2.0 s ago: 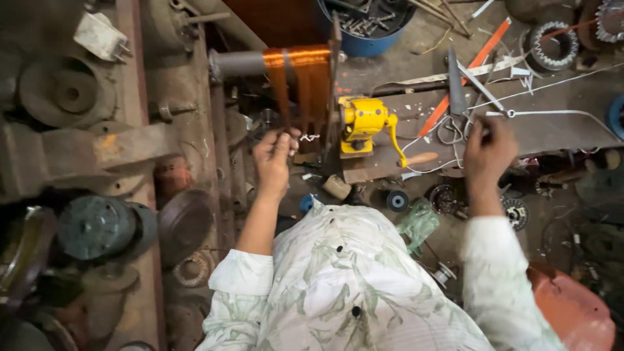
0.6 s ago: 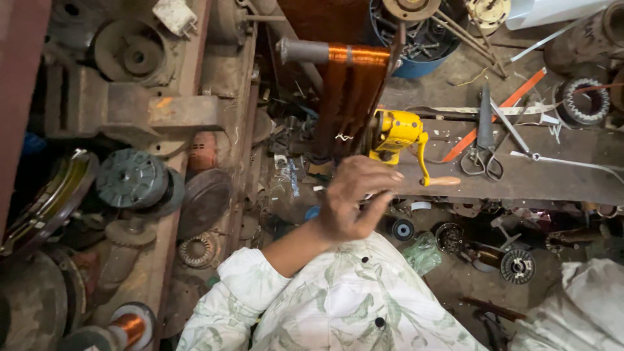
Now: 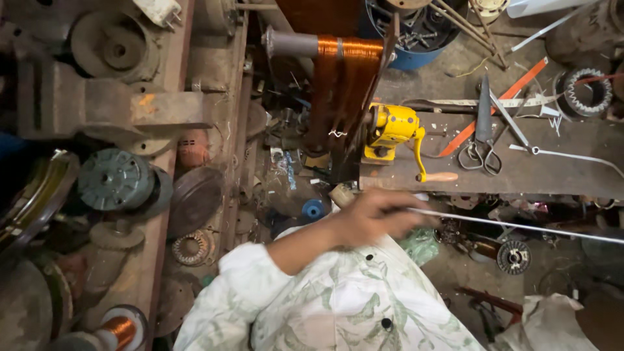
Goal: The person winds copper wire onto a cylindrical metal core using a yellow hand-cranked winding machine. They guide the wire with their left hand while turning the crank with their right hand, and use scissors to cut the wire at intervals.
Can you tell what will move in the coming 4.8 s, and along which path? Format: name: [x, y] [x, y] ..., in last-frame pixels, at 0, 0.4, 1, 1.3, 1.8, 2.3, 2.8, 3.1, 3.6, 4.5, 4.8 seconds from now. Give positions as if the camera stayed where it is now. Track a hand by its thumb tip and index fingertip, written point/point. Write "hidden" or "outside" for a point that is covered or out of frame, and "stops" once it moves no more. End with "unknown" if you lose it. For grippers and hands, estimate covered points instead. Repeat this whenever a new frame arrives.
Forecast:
white tying string: [517, 226] [444, 186] [434, 176] [449, 176] [455, 175] [452, 174] [445, 172] [444, 165] [448, 165] [447, 153] [446, 150]
left hand: [418, 224]/[432, 220] [339, 193]/[340, 187] [319, 189]/[318, 184] [332, 195]/[331, 191] [324, 140]/[314, 124] [306, 130]/[314, 121] [307, 131]/[308, 121] [302, 140]/[298, 141] [306, 145]/[307, 143] [314, 147]/[316, 146] [307, 152]/[306, 147]

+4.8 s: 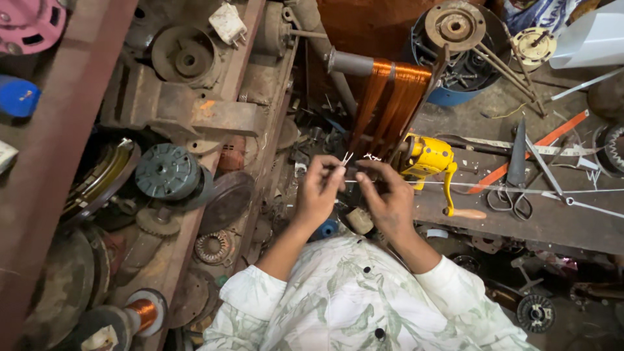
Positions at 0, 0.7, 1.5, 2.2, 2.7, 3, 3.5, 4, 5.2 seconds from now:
black metal scissors: [515, 178] [515, 178] [515, 178] [515, 178] [515, 178] [515, 178] [513, 229] [434, 281] [457, 225]
white tying string: [478, 185] [477, 184] [480, 183] [475, 185] [492, 206] [496, 196] [486, 192] [484, 196] [506, 184]
left hand: [340, 169]/[339, 165] [335, 150]/[324, 150] [334, 168]/[334, 156] [320, 149]/[323, 148] [335, 168]/[334, 163] [341, 165]/[332, 150] [335, 161]/[331, 158] [331, 157]/[332, 155] [402, 261]/[406, 253]
right hand: [358, 179]/[363, 168] [353, 174]/[355, 169] [349, 166]/[362, 168] [418, 180]/[420, 175] [459, 225]/[461, 218] [521, 210]/[529, 208] [503, 253]/[534, 235] [432, 304]/[417, 263] [406, 253]/[422, 224]

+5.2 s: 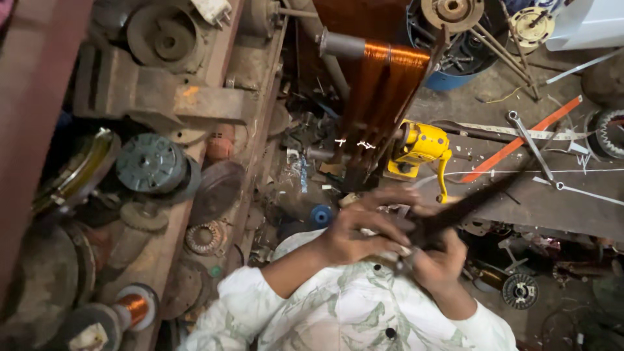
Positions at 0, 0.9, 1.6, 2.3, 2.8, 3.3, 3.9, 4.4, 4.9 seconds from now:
black metal scissors: [453, 214] [505, 159] [495, 155] stops
white tying string: [502, 172] [521, 215] stops
winding former with copper coils: [378, 102] [379, 103] [382, 105] [373, 114] [381, 125] stops
left hand: [397, 252]/[401, 243] [332, 147]/[329, 127] [334, 149]/[332, 138] [328, 126]/[327, 109] [363, 154]/[356, 127] [361, 166]/[342, 136] [331, 162]/[311, 138] [331, 145]/[315, 123] [327, 151]/[306, 126]
right hand: [400, 242]/[417, 213] [497, 174]/[527, 167] [331, 158]/[390, 143] [421, 162]/[427, 154] [427, 30]/[369, 62] [487, 68]/[447, 46] [468, 215]/[450, 189] [467, 226]/[464, 205] [430, 196]/[457, 164]

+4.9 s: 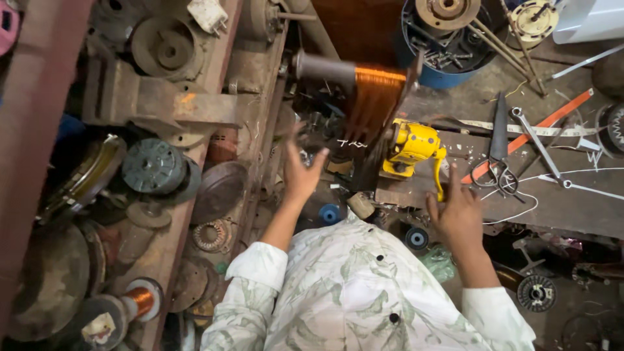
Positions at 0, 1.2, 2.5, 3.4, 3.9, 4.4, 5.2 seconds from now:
winding former with copper coils: [371, 109] [364, 118] [361, 125] [347, 139] [357, 123] [358, 113] [366, 107]
yellow crank with wooden handle: [440, 190] [443, 171] [476, 119] [447, 182] [461, 128] [442, 173] [443, 159]
thin copper wire strand: hidden [309, 203] [320, 207] [312, 233] [316, 218] [317, 222] [314, 223]
left hand: [326, 151]/[305, 127] [299, 206]/[305, 206] [309, 222]/[315, 226] [301, 241]/[310, 243] [306, 228]/[315, 231] [309, 234]/[317, 238] [306, 233]/[315, 237]
right hand: [428, 194]/[454, 162] [443, 180]/[445, 149] [508, 94]/[498, 106] [467, 168]/[464, 182] [489, 88]/[487, 101] [451, 170]/[455, 176] [444, 151]/[451, 153]

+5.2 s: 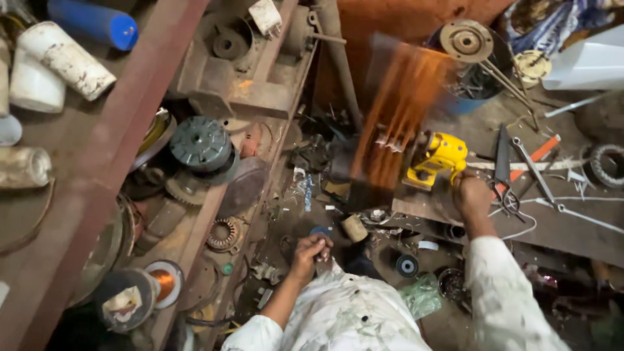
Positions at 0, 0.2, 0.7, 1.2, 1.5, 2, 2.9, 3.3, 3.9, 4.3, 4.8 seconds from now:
winding former with copper coils: [402, 119] [395, 130] [395, 137] [394, 136] [392, 125] [392, 137] [394, 120] [388, 131] [389, 118] [392, 125] [382, 126]
yellow crank with wooden handle: [456, 177] [469, 192] [467, 158] [494, 169] [465, 154] [494, 166] [484, 147] [455, 186] [457, 155] [491, 177] [451, 181]
left hand: [322, 242]/[330, 246] [324, 240]/[331, 246] [321, 247]/[329, 253] [324, 239]/[331, 245] [324, 238]/[331, 245] [327, 230]/[334, 235] [327, 230]/[333, 236] [322, 240]/[329, 246] [320, 245]/[326, 250] [323, 242]/[328, 247] [320, 249]/[325, 254]
right hand: [456, 172]/[460, 175] [487, 181]/[483, 192] [467, 140]/[470, 145] [532, 142]/[523, 149] [467, 135]/[474, 133] [528, 140]/[521, 150] [515, 119]/[514, 125] [459, 182]/[464, 181] [459, 141]/[464, 146] [523, 156]/[515, 167] [455, 172]/[457, 180]

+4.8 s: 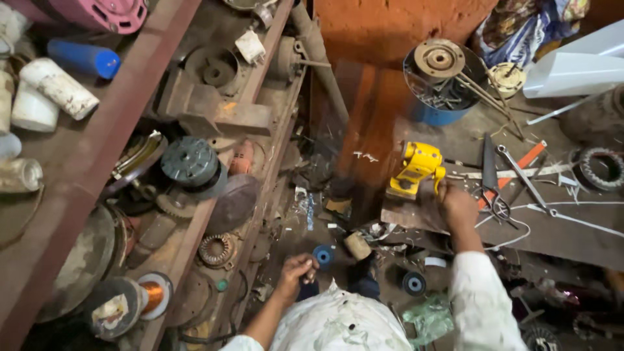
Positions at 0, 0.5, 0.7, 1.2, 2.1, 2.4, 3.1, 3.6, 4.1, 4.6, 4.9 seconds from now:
winding former with copper coils: [369, 138] [368, 146] [374, 127] [371, 145] [368, 144] [372, 138] [369, 129] [369, 136] [370, 132] [367, 143] [374, 141]
yellow crank with wooden handle: [438, 189] [455, 153] [443, 169] [466, 157] [455, 151] [437, 187] [441, 168] [474, 161] [441, 187] [450, 149] [443, 192]
thin copper wire strand: [316, 253] [318, 246] [319, 247] [320, 245] [321, 248] [320, 252] [322, 249] [326, 240] stops
left hand: [310, 259]/[316, 265] [313, 253]/[319, 259] [312, 257]/[318, 262] [314, 251]/[320, 256] [316, 255]/[323, 260] [316, 257]/[323, 262] [318, 255]/[324, 260] [320, 245]/[327, 251] [319, 247]/[325, 251] [317, 244]/[324, 249] [320, 249]/[326, 254]
right hand: [441, 180]/[445, 188] [474, 123]/[479, 130] [442, 164]/[449, 162] [493, 125]/[494, 136] [474, 120]/[479, 128] [438, 185]/[444, 186] [442, 154]/[445, 156] [509, 132]/[503, 140] [449, 183]/[455, 186] [466, 122]/[470, 127] [448, 187]/[451, 193]

